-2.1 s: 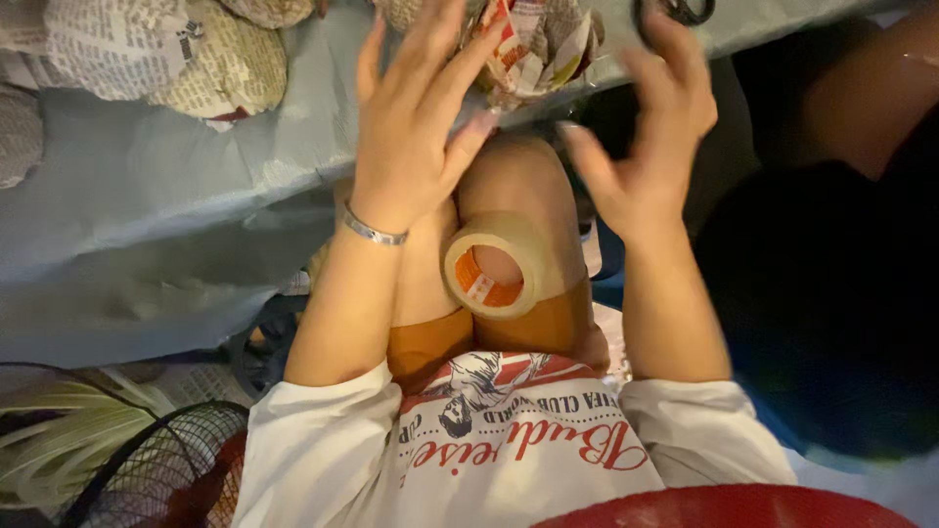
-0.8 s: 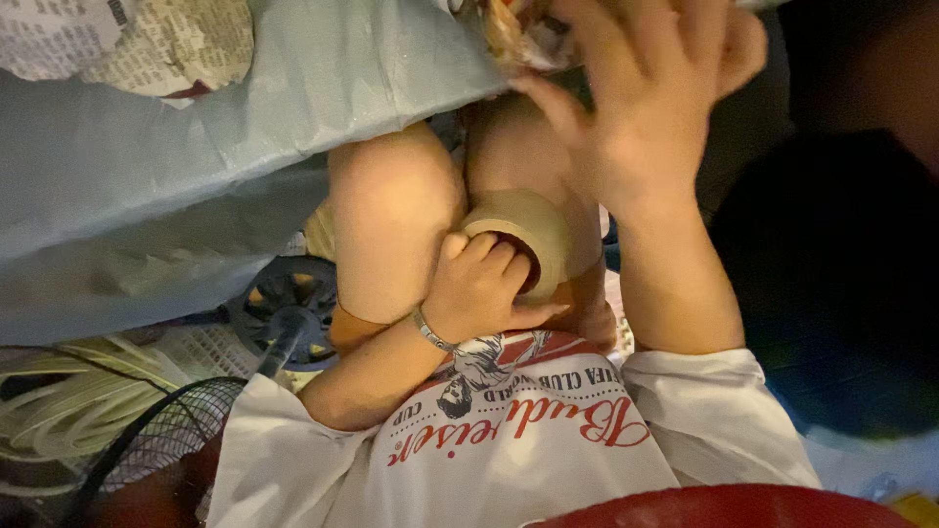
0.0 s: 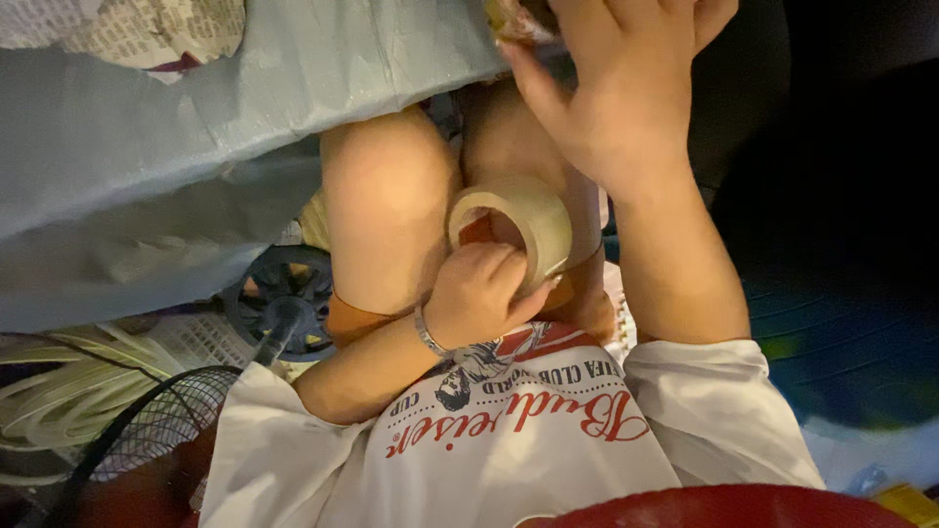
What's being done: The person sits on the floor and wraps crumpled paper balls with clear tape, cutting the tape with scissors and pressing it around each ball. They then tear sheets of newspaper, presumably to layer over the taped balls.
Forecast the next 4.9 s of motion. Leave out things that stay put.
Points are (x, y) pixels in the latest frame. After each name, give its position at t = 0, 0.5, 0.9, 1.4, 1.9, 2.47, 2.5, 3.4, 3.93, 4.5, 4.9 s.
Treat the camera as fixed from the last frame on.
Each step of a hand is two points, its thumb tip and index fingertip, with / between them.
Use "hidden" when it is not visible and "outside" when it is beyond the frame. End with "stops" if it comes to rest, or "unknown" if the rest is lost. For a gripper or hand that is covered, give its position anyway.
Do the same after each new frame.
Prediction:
roll of clear tape: (509, 233) (507, 235) (480, 195) (468, 171) (469, 144) (466, 156) (467, 158) (457, 154) (473, 157) (465, 163) (487, 168)
red and yellow crumpled paper ball: (521, 21) (512, 0) (562, 23) stops
left hand: (546, 286)/(524, 269) (544, 293)/(521, 271) (473, 259)/(471, 234) (448, 230)/(461, 187) (477, 229)/(474, 147) (490, 239)/(471, 161) (491, 240)/(472, 161) (483, 224)/(470, 151) (489, 230)/(482, 155) (486, 239)/(476, 170) (500, 249)/(465, 193)
right hand: (538, 60)/outside (511, 3)/outside (504, 204)/(527, 89) (465, 253)/(470, 190) (483, 210)/(478, 185) (481, 209)/(478, 182) (482, 212)/(479, 182) (480, 198)/(472, 169) (499, 192)/(507, 142) (518, 207)/(510, 193) (526, 267)/(508, 242)

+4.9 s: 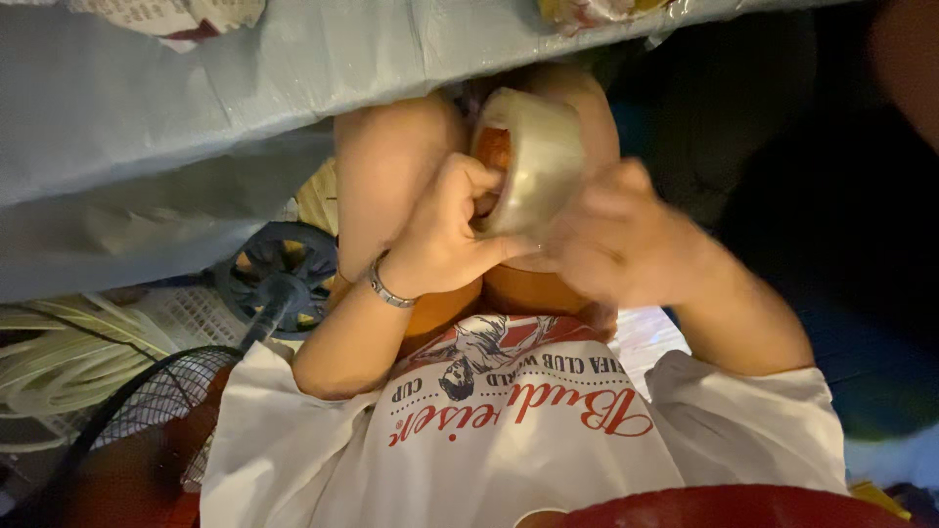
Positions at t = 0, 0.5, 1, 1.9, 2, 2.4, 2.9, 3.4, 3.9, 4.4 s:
roll of clear tape: (525, 161) (543, 145) (542, 154) (537, 148) (535, 148) (535, 142) (535, 142) (541, 156) stops
black-handled scissors: hidden hidden hidden (675, 202) (668, 196) (662, 204) (659, 201) (835, 72) outside outside
piece of clear tape: hidden hidden hidden hidden hidden hidden (558, 187) (530, 82) (566, 106) (731, 167)
left hand: (529, 245)/(495, 185) (567, 227)/(571, 214) (570, 184)/(567, 176) (557, 197)/(558, 186) (560, 192)/(561, 183) (557, 190)/(560, 181) (551, 177)/(548, 176) (470, 145)/(486, 96) (531, 178)/(549, 122) (643, 184)/(635, 38)
right hand: (559, 267)/(544, 241) (612, 246)/(650, 217) (835, 2)/outside (695, 255)/(722, 185) (691, 241)/(713, 183) (686, 244)/(704, 184) (681, 248)/(708, 185) (806, 115)/(877, 117) (729, 151)/(841, 9) (762, 170)/(777, 162)

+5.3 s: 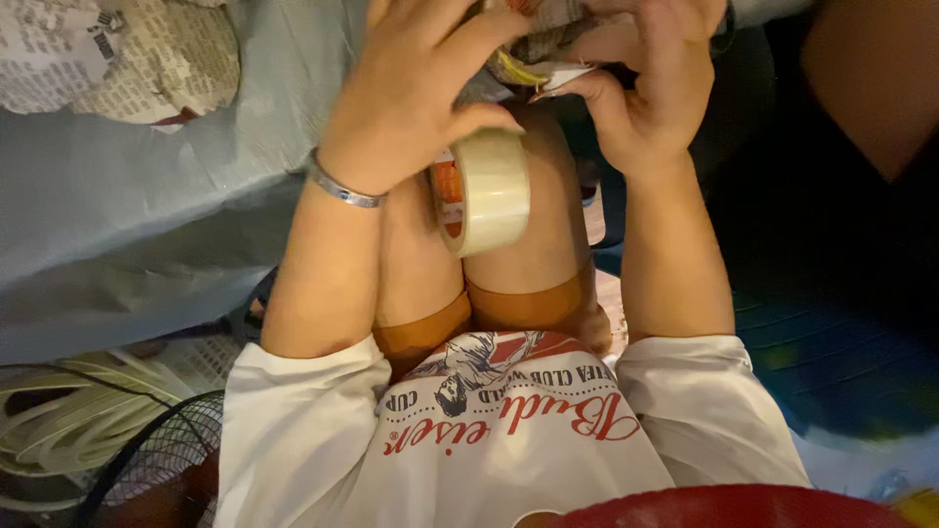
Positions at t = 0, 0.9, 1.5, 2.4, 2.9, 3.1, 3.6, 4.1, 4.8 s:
red and yellow crumpled paper ball: (550, 41) (520, 56) (524, 58) (493, 71) (490, 62) (512, 42) (535, 35) (543, 71) (459, 50)
left hand: (503, 122)/(506, 34) (509, 98)/(472, 72) (499, 97)/(470, 78) (493, 105)/(468, 52) (497, 111)/(459, 62) (506, 112)/(470, 43) (471, 45)/outside (482, 85)/(512, 30) (378, 5)/outside
right hand: (555, 81)/outside (532, 124)/(558, 91) (545, 92)/(555, 61) (529, 52)/(534, 43) unknown

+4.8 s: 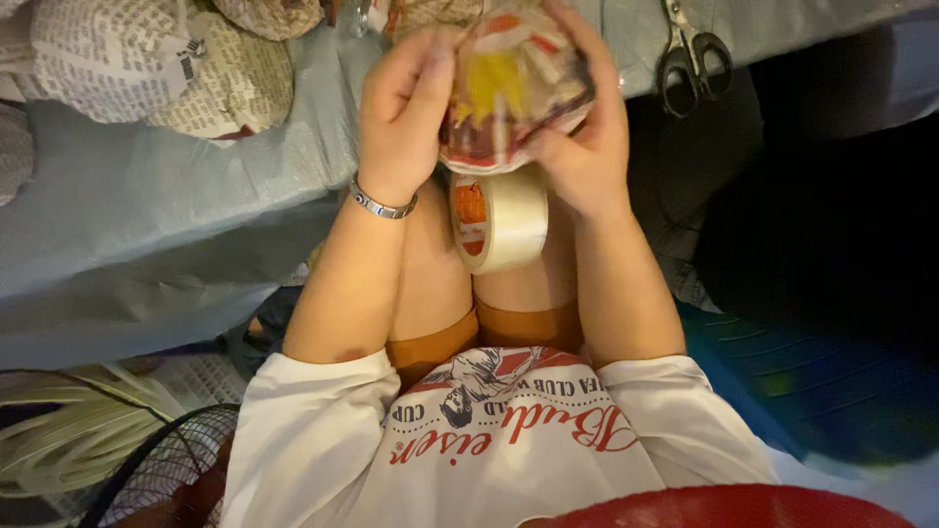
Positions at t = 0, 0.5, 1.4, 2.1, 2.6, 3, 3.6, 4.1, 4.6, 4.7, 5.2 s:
roll of clear tape: (499, 214) (499, 214) (504, 204) (498, 204) (506, 208) (509, 192) (515, 189) (485, 210) stops
black-handled scissors: (687, 51) (687, 51) (687, 51) (687, 51) (687, 51) (687, 51) (687, 51) (699, 79) (597, 222) (587, 220) (568, 230)
red and yellow crumpled paper ball: (514, 88) (581, 77) (573, 90) (567, 84) stops
left hand: (448, 51)/(470, 46) (534, 121)/(538, 81) (517, 263)/(476, 224) (516, 270)/(489, 240) (521, 269)/(485, 228) (521, 246)/(499, 225) (529, 243)/(525, 235) (480, 210)/(471, 207) (465, 210)/(464, 208) (471, 218)/(468, 218) (470, 227)/(467, 225)
right hand: (533, 138)/(569, 26) (615, 96)/(593, 67) (576, 146)/(633, 88) (522, 239)/(516, 219) (545, 249)/(530, 238) (543, 255)/(541, 232) (688, 114)/(740, 70) (695, 119)/(722, 62) (632, 272)/(616, 170) (620, 269)/(597, 172) (611, 264)/(583, 191)

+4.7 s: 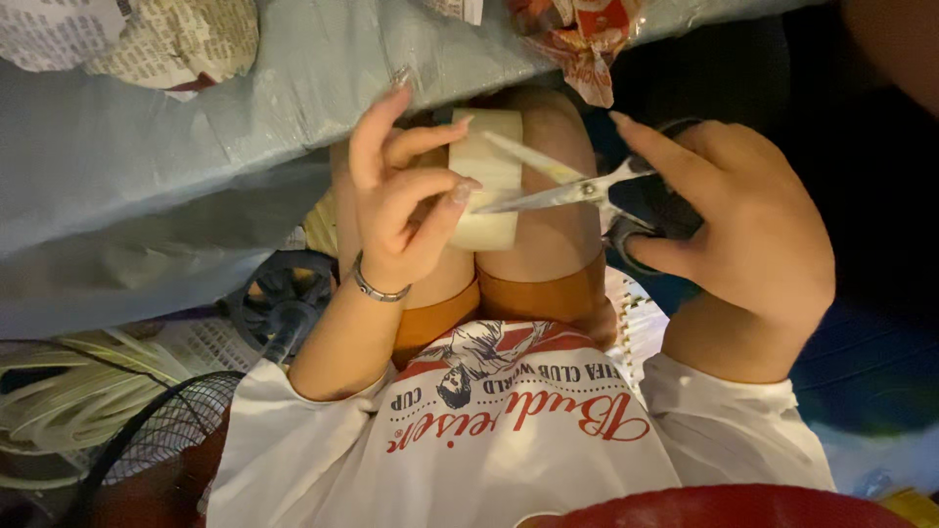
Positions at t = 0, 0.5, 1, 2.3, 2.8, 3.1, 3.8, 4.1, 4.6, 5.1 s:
black-handled scissors: (605, 188) (580, 199) (595, 188) hidden outside stops
red and yellow crumpled paper ball: (578, 29) (578, 29) (578, 29) (578, 29) (578, 29) (578, 29) outside (613, 3) outside outside
piece of clear tape: hidden hidden (446, 124) (509, 124) (621, 188) (642, 189) (680, 170) (708, 88) (773, 37) (673, 99)
left hand: (461, 183)/(459, 183) (461, 195)/(458, 192) (418, 187)/(413, 140) (481, 204)/(474, 147) (585, 231)/(603, 188) (609, 222)/(622, 179) (615, 49)/(624, 32) (611, 26)/(607, 13) (611, 40)/(614, 5) (611, 29)/outside
right hand: (640, 248)/(620, 125) (631, 241)/(601, 150) (634, 221)/(633, 143) outside (632, 198)/(644, 186) (661, 192)/(671, 184) (700, 165)/(722, 162) (692, 150)/(748, 103) (705, 128)/(801, 65) (685, 96)/(734, 77)

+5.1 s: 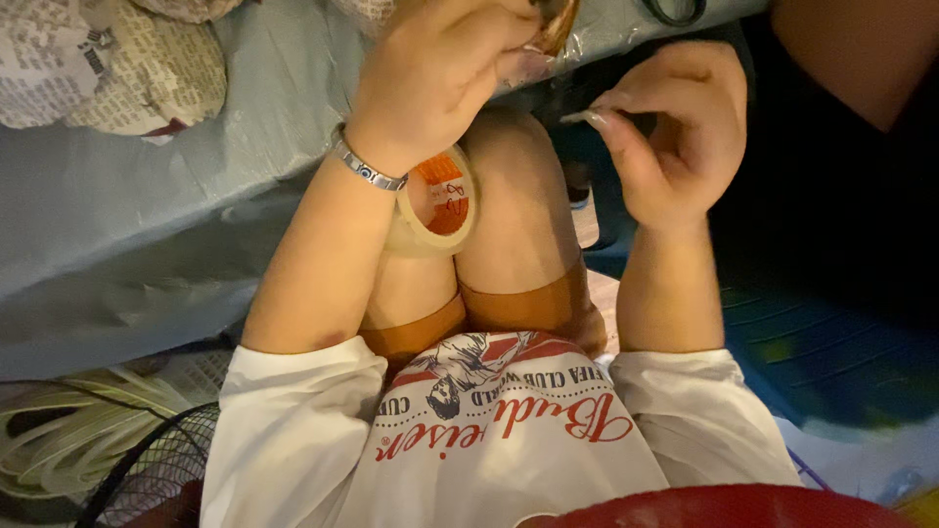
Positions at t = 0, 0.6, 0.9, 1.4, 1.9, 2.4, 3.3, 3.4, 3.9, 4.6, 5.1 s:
red and yellow crumpled paper ball: (540, 29) (543, 26) (530, 30) (525, 27) (536, 35) (529, 43) (515, 45) (516, 45) (516, 46) (562, 5) (544, 4)
piece of clear tape: (580, 116) (517, 65) hidden hidden hidden hidden hidden hidden hidden hidden hidden
left hand: (516, 60)/(517, 31) (514, 31)/(526, 22) (501, 36)/(513, 11) (517, 44)/(482, 53) (510, 70)/(499, 66) (515, 86)/(480, 60) (523, 75)/(494, 31) (519, 75)/(492, 30) (514, 75)/(486, 32) (531, 74)/(503, 51) (531, 84)/(495, 8)
right hand: (591, 113)/(626, 94) (556, 81)/(537, 62) (537, 69)/(528, 48) (536, 69)/(524, 31) (553, 26)/(549, 5) (537, 34)/(537, 17) (536, 24)/(535, 8) (534, 25)/(535, 10) (547, 8)/(553, 5) outside (564, 79)/outside

